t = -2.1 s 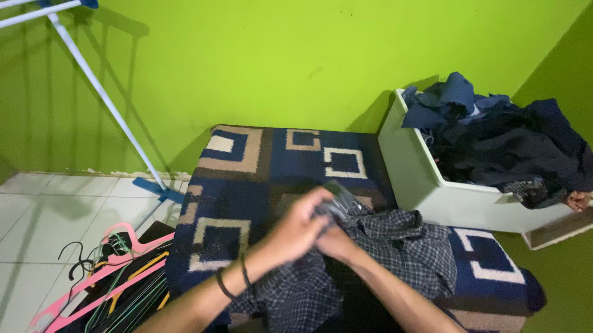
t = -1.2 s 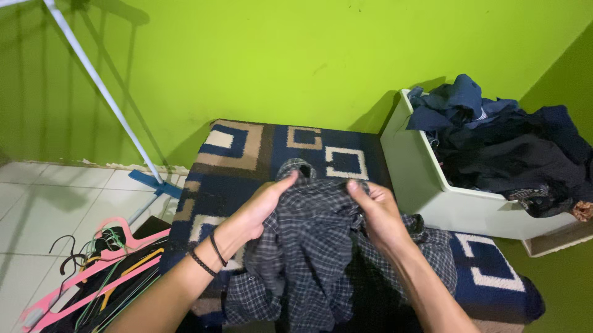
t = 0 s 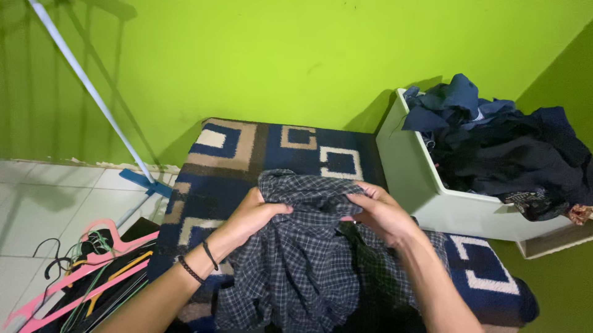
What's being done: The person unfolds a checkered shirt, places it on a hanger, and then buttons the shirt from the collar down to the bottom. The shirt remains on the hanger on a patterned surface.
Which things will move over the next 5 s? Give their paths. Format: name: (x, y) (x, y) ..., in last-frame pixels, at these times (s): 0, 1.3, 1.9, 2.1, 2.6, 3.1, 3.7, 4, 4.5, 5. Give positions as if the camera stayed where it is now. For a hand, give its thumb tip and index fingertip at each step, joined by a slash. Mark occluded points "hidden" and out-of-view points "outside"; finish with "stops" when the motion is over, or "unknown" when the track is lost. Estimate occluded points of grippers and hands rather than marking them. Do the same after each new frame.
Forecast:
dark checkered shirt: (320, 257) (326, 268) (326, 256) (328, 253) (331, 267) (332, 267) (334, 274) (335, 278) (332, 264) (337, 253)
left hand: (289, 209)/(292, 204) (299, 233)/(294, 221) (286, 223)/(276, 220) (293, 211)/(279, 217) (319, 234)/(338, 220) (295, 225)/(302, 220) (296, 248)/(289, 237) (302, 257)/(307, 242) (320, 244)/(313, 195) (302, 230)/(302, 189)
right hand: (348, 195)/(340, 190) (322, 247)/(314, 232) (370, 184)/(367, 186) (376, 177)/(367, 188) (347, 188)/(344, 194) (328, 215)/(329, 200) (328, 224)/(340, 244) (325, 252)/(323, 240) (344, 224)/(331, 216) (423, 173)/(416, 171)

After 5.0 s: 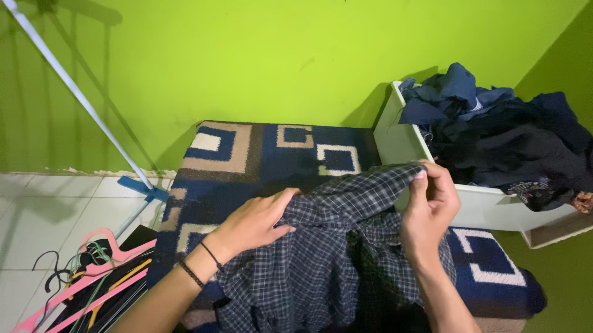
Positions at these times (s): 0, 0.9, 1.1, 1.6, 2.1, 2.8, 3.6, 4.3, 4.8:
dark checkered shirt: (334, 254) (325, 267) (325, 269) (322, 282) (328, 255) (329, 247) (320, 274) stops
left hand: (298, 232)/(297, 190) (313, 250)/(314, 233) (307, 254)/(300, 244) (324, 269)/(312, 229) (304, 235)/(299, 210) (279, 230)/(293, 196) (325, 267)/(327, 193) (331, 261)/(319, 246) (323, 255)/(314, 236)
right hand: (419, 171)/(412, 169) (355, 196)/(342, 217) (329, 221)/(335, 242) (325, 260)/(320, 243) (376, 190)/(379, 203) (444, 169)/(435, 184) (365, 205)/(367, 209) (360, 213)/(357, 215) (329, 239)/(340, 244)

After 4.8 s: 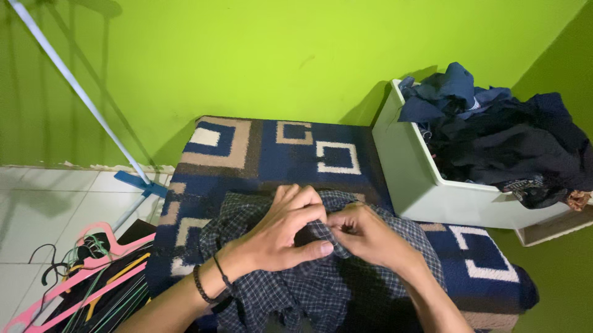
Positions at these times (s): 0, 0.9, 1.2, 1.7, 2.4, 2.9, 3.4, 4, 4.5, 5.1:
dark checkered shirt: (320, 270) (318, 261) (319, 253) (321, 263) (319, 258) (322, 260) (321, 263) (320, 263) (319, 259) (319, 258)
left hand: (324, 252)/(315, 234) (324, 239)/(313, 191) (296, 222)/(304, 207) (319, 243)/(319, 188) (316, 222)/(331, 199) (316, 223)/(325, 221) (311, 224)/(323, 218) (303, 244)/(302, 220) (301, 217)/(311, 206) (293, 204)/(297, 193)
right hand: (328, 236)/(339, 242) (357, 196)/(353, 201) (427, 172)/(419, 176) (365, 192)/(368, 184) (343, 205)/(344, 199) (347, 208)/(347, 207) (330, 230)/(325, 227) (334, 220)/(336, 204) (375, 194)/(373, 191) (381, 183)/(377, 182)

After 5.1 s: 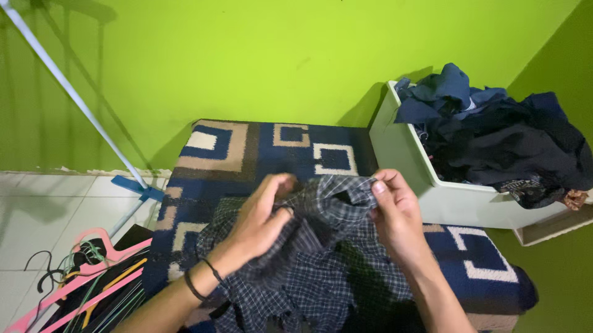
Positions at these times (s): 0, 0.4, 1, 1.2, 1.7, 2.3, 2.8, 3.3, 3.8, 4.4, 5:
dark checkered shirt: (315, 259) (317, 264) (313, 260) (317, 259) (319, 263) (315, 261) (315, 264) (315, 263) (303, 253) (315, 243) (314, 262)
left hand: (290, 205)/(293, 195) (324, 240)/(328, 215) (301, 205)/(294, 198) (295, 199)/(278, 183) (310, 223)/(302, 213) (289, 206)/(273, 200) (308, 220)/(295, 214) (293, 205)/(283, 198) (164, 129)/(156, 133) (347, 310)/(349, 299) (270, 214)/(266, 194)
right hand: (377, 183)/(372, 183) (348, 199)/(346, 194) (322, 218)/(322, 214) (330, 213)/(331, 214) (331, 212)/(330, 202) (356, 196)/(349, 202) (333, 205)/(337, 191) (325, 212)/(324, 208) (322, 228)/(325, 205) (306, 258)/(295, 249) (372, 236)/(376, 236)

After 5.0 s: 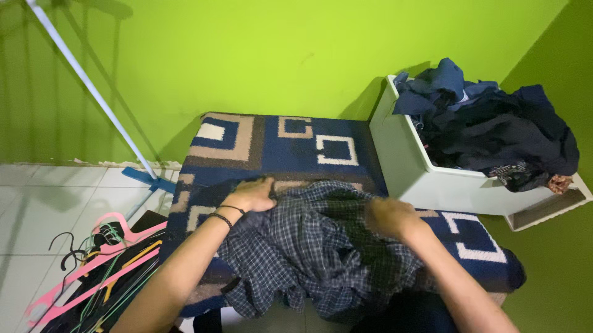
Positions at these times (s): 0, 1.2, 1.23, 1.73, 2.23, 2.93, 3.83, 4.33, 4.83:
dark checkered shirt: (315, 245) (375, 248) (376, 248) (301, 203) (295, 160) (299, 211) (288, 228) (291, 228) (286, 226)
left hand: (273, 200)/(269, 182) (280, 159)/(294, 145) (262, 150)/(283, 136) (42, 61)/outside outside (74, 152)/(86, 126) (241, 165)/(233, 162) (241, 171)/(225, 160) (242, 163)/(238, 150)
right hand: (370, 220)/(375, 221) (393, 225)/(373, 199) (388, 213)/(377, 188) (409, 93)/(433, 70) (472, 50)/(508, 19) (539, 112)/(540, 92) (351, 169)/(359, 161) (361, 161)/(366, 151) (336, 171)/(346, 153)

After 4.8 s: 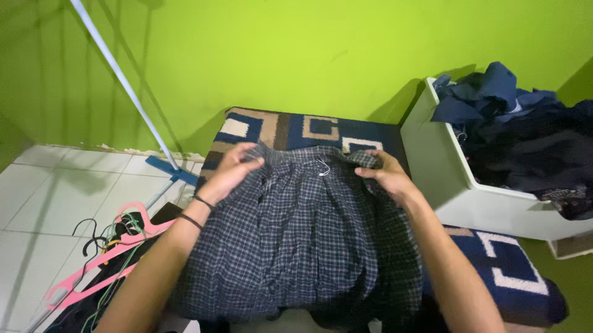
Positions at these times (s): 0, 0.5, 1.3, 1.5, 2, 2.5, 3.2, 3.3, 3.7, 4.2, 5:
dark checkered shirt: (301, 231) (283, 231) (288, 221) (288, 221) (288, 221) (288, 221) (288, 221) (288, 221) (288, 221) (288, 229) (277, 222)
black wire hanger: (104, 254) (105, 253) (107, 251) (108, 254) (89, 250) (46, 247) (293, 134) (314, 135) (361, 110) (358, 87) (286, 156)
left hand: (260, 164)/(256, 149) (179, 191)/(183, 177) (75, 276)/(67, 270) (74, 281)/(65, 281) (46, 277)/(40, 281) outside (264, 129)/(255, 122) (285, 129)/(278, 125) (268, 158)/(254, 129) (229, 170)/(222, 161) (250, 131)/(251, 132)
right hand: (357, 178)/(368, 159) (301, 174)/(309, 147) (157, 232)/(153, 222) (160, 230)/(158, 226) (155, 222)/(156, 217) (98, 211)/(100, 213) (329, 108)/(319, 124) (345, 117)/(336, 133) (390, 106)/(382, 113) (396, 89)/(385, 93) (290, 153)/(287, 155)

